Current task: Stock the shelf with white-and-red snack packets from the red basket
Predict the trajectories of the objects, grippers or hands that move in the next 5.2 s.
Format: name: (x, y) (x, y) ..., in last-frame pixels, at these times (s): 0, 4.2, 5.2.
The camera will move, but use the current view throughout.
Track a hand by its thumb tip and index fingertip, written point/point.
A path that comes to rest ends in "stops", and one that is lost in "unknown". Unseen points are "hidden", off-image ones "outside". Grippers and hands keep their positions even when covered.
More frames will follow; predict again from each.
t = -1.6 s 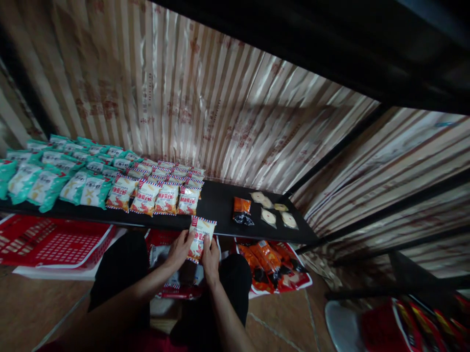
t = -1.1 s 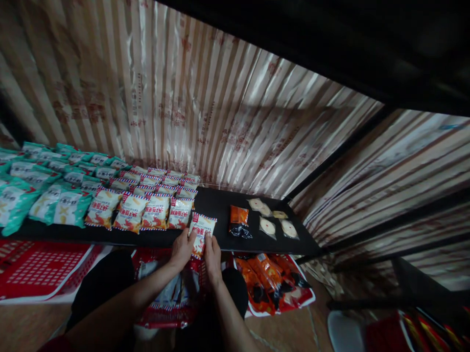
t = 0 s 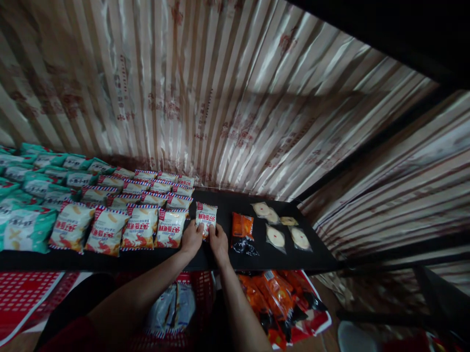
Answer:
white-and-red snack packet: (206, 219) (201, 194) (201, 194)
white-and-red snack packet: hidden (141, 300) (153, 297)
right hand: (212, 225)/(210, 224) (169, 304)/(163, 298) unknown

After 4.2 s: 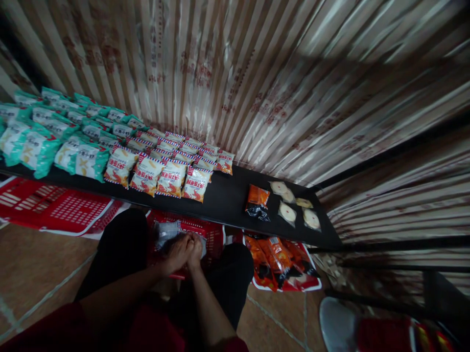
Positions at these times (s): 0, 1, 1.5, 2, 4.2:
white-and-red snack packet: (169, 233) (177, 234) (181, 234) (178, 235) (178, 240)

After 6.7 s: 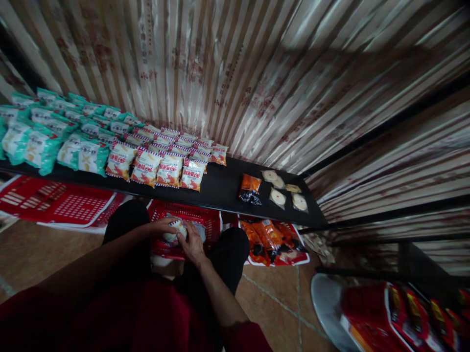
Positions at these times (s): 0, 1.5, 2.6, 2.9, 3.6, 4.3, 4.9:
white-and-red snack packet: (175, 232) (194, 222) (205, 213) (213, 207) (221, 188) (227, 175) (227, 164)
left hand: (178, 232)/(183, 228) (196, 216)/(195, 212) (202, 205)/(202, 209) (207, 204)/(207, 202) (213, 196)/(212, 189) (217, 193)/(217, 181) unknown
right hand: (179, 235)/(181, 221) (204, 220)/(199, 224) (210, 214)/(207, 211) (216, 209)/(215, 207) (224, 193)/(223, 195) (228, 180)/(228, 181) (227, 169)/(230, 169)

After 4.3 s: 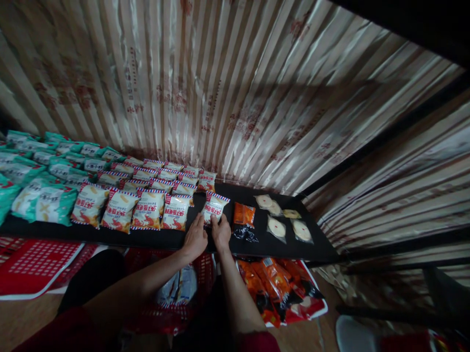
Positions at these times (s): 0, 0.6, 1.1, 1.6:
white-and-red snack packet: (214, 208) (214, 195) (209, 189) (207, 188)
right hand: (215, 215)/(217, 215) (214, 200)/(217, 200) (212, 195)/(212, 194) (209, 195)/(213, 188)

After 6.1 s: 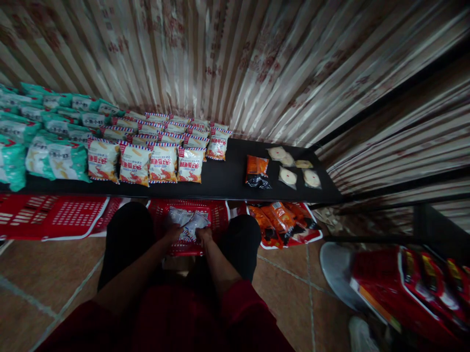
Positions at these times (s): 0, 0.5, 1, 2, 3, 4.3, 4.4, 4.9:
white-and-red snack packet: (194, 226) (190, 225) (189, 224) (189, 228) (189, 232) (185, 230) stops
left hand: (185, 230)/(184, 231) (188, 226)/(183, 229) (186, 223)/(184, 226) (186, 229)/(185, 228) (195, 250)/(192, 226) (185, 237)/(189, 222) (184, 234)/(188, 223) (184, 226)/(187, 220)

